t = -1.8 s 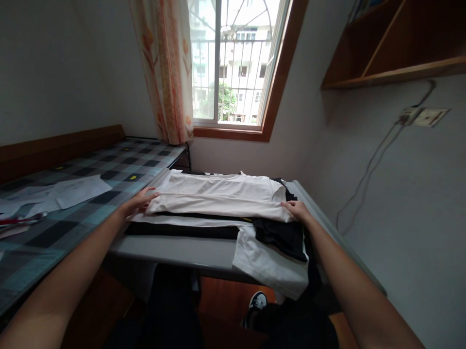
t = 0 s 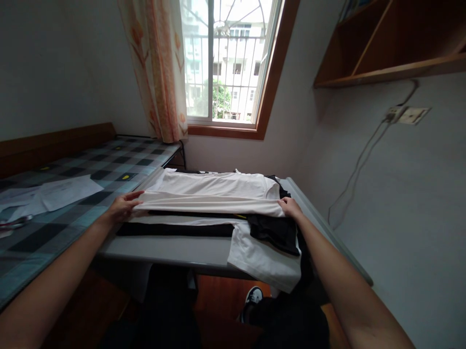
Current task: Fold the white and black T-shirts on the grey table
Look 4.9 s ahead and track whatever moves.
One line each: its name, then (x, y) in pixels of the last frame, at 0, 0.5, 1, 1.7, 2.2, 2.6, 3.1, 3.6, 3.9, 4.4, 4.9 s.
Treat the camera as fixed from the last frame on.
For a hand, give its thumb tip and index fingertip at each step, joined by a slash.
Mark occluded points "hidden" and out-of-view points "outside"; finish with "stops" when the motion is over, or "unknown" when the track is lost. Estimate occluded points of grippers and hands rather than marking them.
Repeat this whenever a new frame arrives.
right hand: (277, 201)/(277, 203) (262, 197)/(262, 197) (251, 198)/(250, 199) (272, 202)/(273, 201) (279, 219)/(277, 215) (284, 216)/(279, 213) (285, 217)/(281, 215) (270, 188)/(269, 189) (259, 175)/(260, 174) (258, 173)/(257, 173) (255, 183)/(253, 179)

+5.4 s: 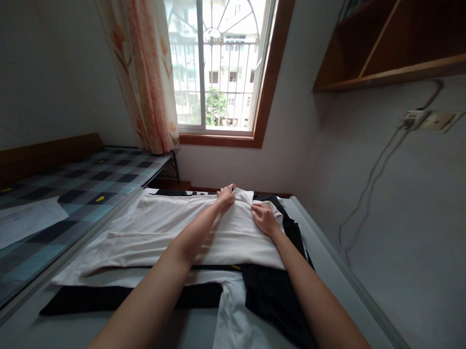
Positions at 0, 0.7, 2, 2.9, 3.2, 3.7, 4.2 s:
left hand: (236, 195)/(237, 190) (245, 192)/(246, 189) (235, 205)/(232, 195) (204, 241)/(208, 214) (212, 243)/(217, 211) (210, 231)/(215, 209) (219, 222)/(222, 207)
right hand: (253, 211)/(248, 208) (256, 203)/(256, 195) (257, 206)/(255, 200) (256, 205)/(256, 197) (256, 202)/(256, 193) (251, 214)/(254, 200) (250, 212)/(251, 201)

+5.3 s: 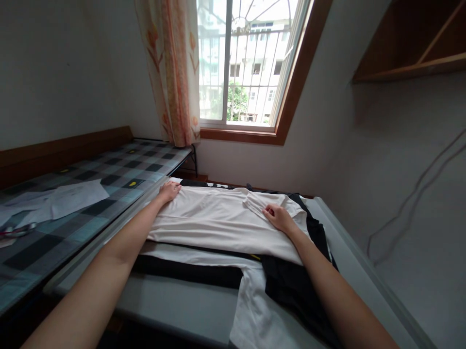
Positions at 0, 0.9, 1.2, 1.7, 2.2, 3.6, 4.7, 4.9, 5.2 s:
left hand: (181, 187)/(181, 187) (176, 185)/(177, 185) (162, 187)/(166, 188) (151, 211)/(156, 211) (155, 203)/(155, 200) (154, 217)/(157, 218) (140, 241)/(148, 237) (137, 238)/(142, 241) (139, 244)/(139, 247)
right hand: (263, 210)/(266, 214) (278, 196)/(275, 195) (285, 202)/(283, 202) (290, 221)/(286, 220) (298, 223)/(300, 215) (290, 230)/(285, 224) (301, 243)/(306, 243) (300, 240)/(306, 241) (300, 237)/(306, 238)

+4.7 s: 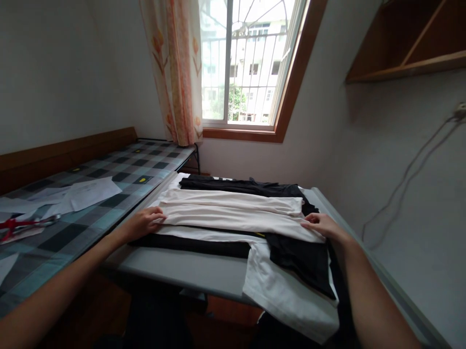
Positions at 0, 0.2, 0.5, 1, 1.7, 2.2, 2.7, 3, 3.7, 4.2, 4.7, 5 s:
left hand: (161, 223)/(167, 221) (158, 221)/(161, 224) (160, 226)/(159, 229) (184, 213)/(187, 210) (180, 204)/(182, 206) (178, 203)/(178, 206) (186, 199)/(186, 199) (214, 197)/(214, 196) (221, 204)/(222, 195) (221, 204)/(220, 193) (220, 202)/(221, 200) (218, 200)/(216, 191)
right hand: (299, 223)/(304, 224) (299, 220)/(304, 223) (298, 219)/(304, 221) (296, 215)/(296, 216) (297, 214)/(296, 214) (296, 215)/(295, 215) (296, 214)/(297, 218) (289, 202)/(288, 205) (265, 194)/(265, 194) (288, 203)/(289, 196) (271, 208)/(272, 201) (274, 210)/(275, 203)

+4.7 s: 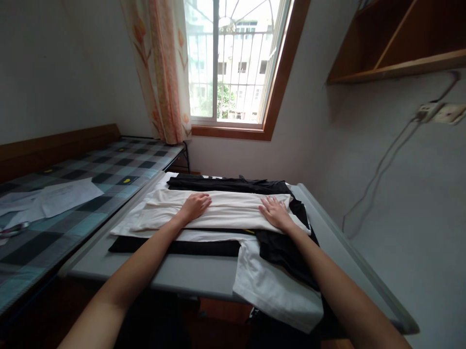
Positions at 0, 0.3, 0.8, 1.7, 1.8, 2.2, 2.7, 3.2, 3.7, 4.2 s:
left hand: (210, 201)/(211, 199) (207, 199)/(206, 190) (167, 203)/(168, 194) (180, 205)/(179, 194) (177, 203)/(175, 194) (166, 204)/(167, 194) (218, 209)/(223, 199) (231, 221)/(235, 208) (213, 212)/(214, 200) (162, 203)/(163, 197)
right hand: (260, 205)/(261, 198) (263, 207)/(264, 200) (266, 207)/(267, 200) (271, 208)/(274, 200) (272, 207)/(275, 199) (273, 207)/(275, 200) (256, 215)/(252, 203) (263, 215)/(263, 203) (273, 209)/(276, 200) (273, 210)/(275, 200)

